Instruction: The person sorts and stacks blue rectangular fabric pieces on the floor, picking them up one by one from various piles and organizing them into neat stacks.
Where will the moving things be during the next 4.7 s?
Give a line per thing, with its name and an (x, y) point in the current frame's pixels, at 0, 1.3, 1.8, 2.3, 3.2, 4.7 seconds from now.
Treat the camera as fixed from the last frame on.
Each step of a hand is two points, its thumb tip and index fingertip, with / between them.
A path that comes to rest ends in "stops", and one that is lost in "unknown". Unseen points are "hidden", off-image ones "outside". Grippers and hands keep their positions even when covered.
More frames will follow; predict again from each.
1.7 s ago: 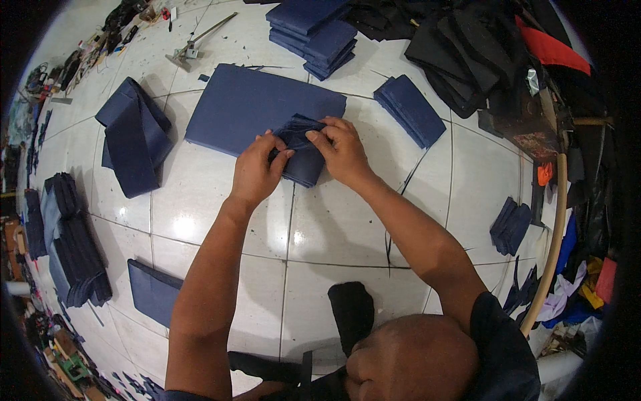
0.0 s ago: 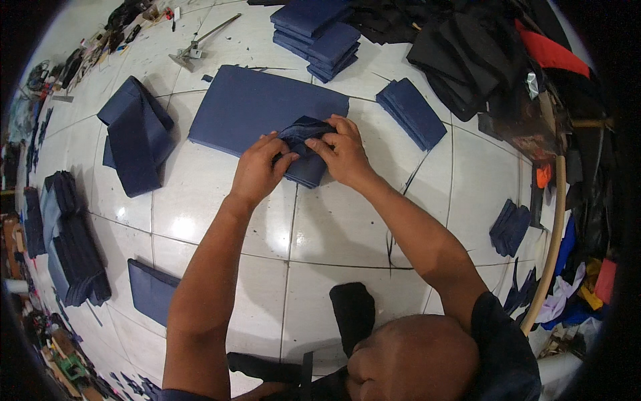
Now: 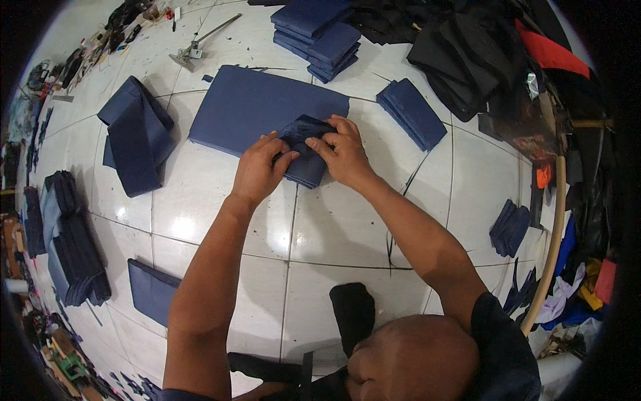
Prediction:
left hand: (291, 154)/(285, 152) (288, 152)/(284, 144) (281, 144)/(278, 140) (290, 152)/(282, 148) (287, 154)/(280, 151) (284, 137)/(279, 135)
right hand: (309, 143)/(322, 149) (307, 140)/(318, 144) (316, 171)/(323, 160) (308, 141)/(318, 141) (304, 139)/(317, 140) (310, 188)/(317, 165)

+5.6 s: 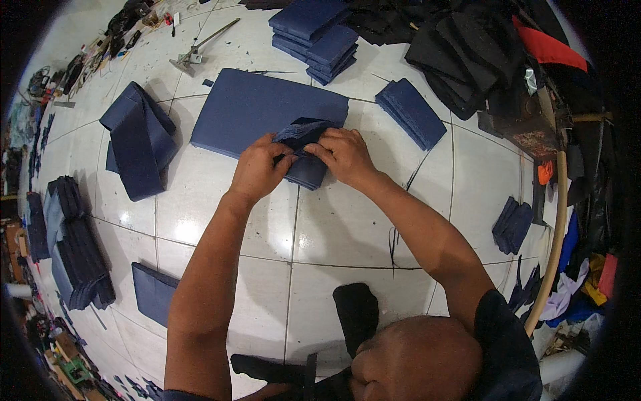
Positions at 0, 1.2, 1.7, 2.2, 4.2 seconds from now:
left hand: (289, 160)/(287, 153) (289, 137)/(280, 143) (279, 144)/(270, 131) (278, 145)/(276, 139) unknown
right hand: (310, 148)/(322, 153) (316, 145)/(318, 140) (319, 169)/(321, 156) (316, 170)/(318, 161) (286, 134)/(288, 101)

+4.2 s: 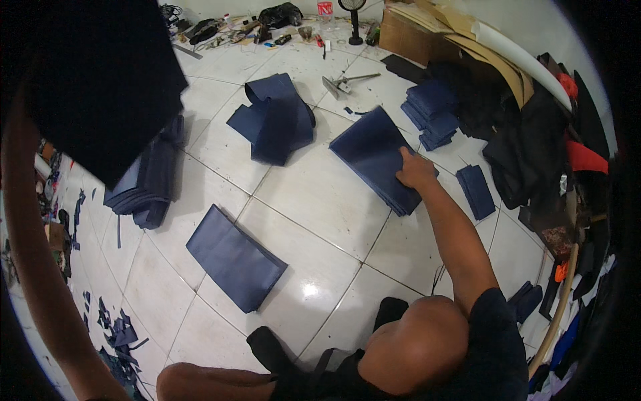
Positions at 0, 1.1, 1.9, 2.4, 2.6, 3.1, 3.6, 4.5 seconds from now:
folded bundle of blue fabric sheets: (105, 85) (191, 248) (239, 257) (241, 254) (244, 253) (244, 255) (242, 259) (238, 264)
right hand: (397, 173)/(405, 152) (205, 222)/(202, 211) (251, 250)/(265, 224) (252, 239)/(277, 229) (258, 247)/(286, 235) (255, 249)/(285, 242) (262, 256)/(288, 240) (421, 173)/(413, 180)

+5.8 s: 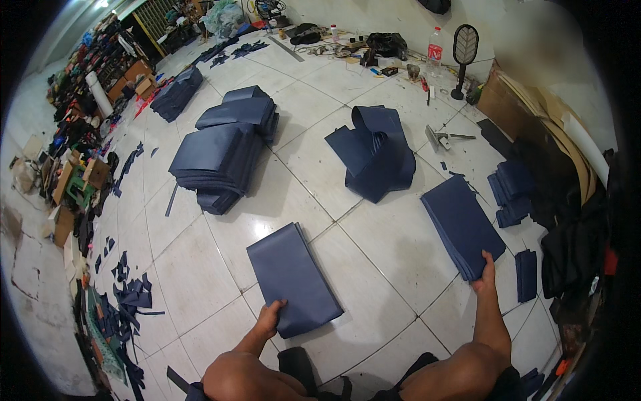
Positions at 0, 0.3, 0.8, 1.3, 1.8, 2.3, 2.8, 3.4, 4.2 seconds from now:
folded bundle of blue fabric sheets: (292, 281) (292, 280) (285, 289) (199, 355) outside (118, 364) (108, 240) (97, 226) (67, 172)
large stack of blue fabric rectangles: (462, 226) (462, 225) (467, 232) (508, 287) (477, 247) (200, 46) (230, 111) stops
left hand: (284, 302)/(286, 301) (284, 301)/(285, 299) (273, 309)/(273, 306) (180, 365)/(176, 359) outside (109, 389)/outside (79, 242)/(84, 280) (71, 240)/(83, 266) (63, 194)/(73, 206)
right hand: (484, 250)/(476, 248) (484, 248)/(476, 247) (491, 254)/(486, 253) (525, 291)/(524, 289) (517, 255)/(530, 243) (214, 40)/(240, 42) (254, 103)/(266, 111) (254, 104)/(273, 107) (58, 178)/(78, 187)

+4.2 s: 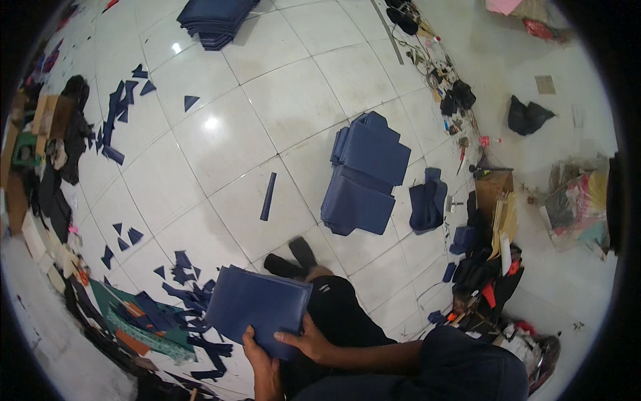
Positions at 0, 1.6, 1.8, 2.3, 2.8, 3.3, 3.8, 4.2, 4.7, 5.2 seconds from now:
folded bundle of blue fabric sheets: (257, 310) outside outside outside outside stops
left hand: (248, 327)/(256, 317) (160, 112)/(163, 123) (167, 92)/(169, 106) (160, 96)/(164, 110) (140, 46)/(137, 57) (94, 30)/(93, 36) outside/(130, 0) (151, 29)/(154, 28) (196, 70)/(197, 63) (372, 222)/(370, 209)
right hand: (277, 334)/(289, 307) outside outside outside/(255, 0) (285, 14)/(296, 22) (201, 74)/(214, 93) (125, 130)/(134, 150) (95, 239)/(94, 241) (154, 284)/(156, 283) (151, 297)/(146, 286)

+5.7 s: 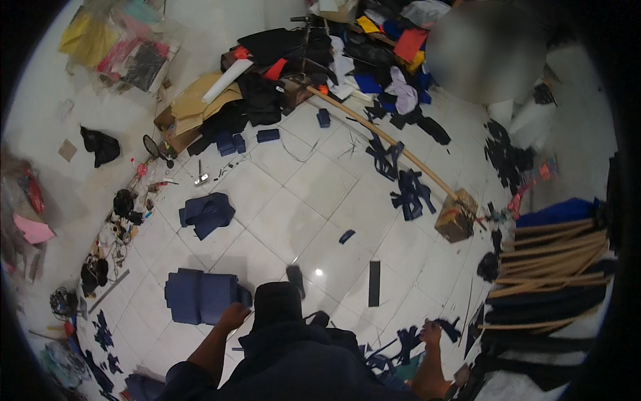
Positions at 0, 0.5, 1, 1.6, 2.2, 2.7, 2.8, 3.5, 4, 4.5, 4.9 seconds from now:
small stack of narrow blue fabric pieces: (267, 135) (267, 135) (267, 135) (267, 135) (265, 138) (255, 134) stops
left hand: (248, 311)/(244, 315) (234, 222)/(232, 225) (274, 185)/(272, 187) (287, 185)/(288, 187) (258, 182)/(253, 183) (256, 173)/(248, 172) (256, 174)/(248, 173) (251, 172)/(241, 174) (226, 213)/(218, 219) (240, 185)/(237, 183) (262, 155)/(260, 154)
right hand: (424, 321)/(422, 324) (334, 217)/(341, 216) (308, 141)/(309, 141) (297, 141)/(296, 142) (278, 143)/(269, 135) (265, 142)/(259, 130) (263, 142)/(257, 130) (262, 139)/(257, 127) (261, 137)/(256, 126) (292, 108)/(294, 105) (334, 125)/(338, 128)

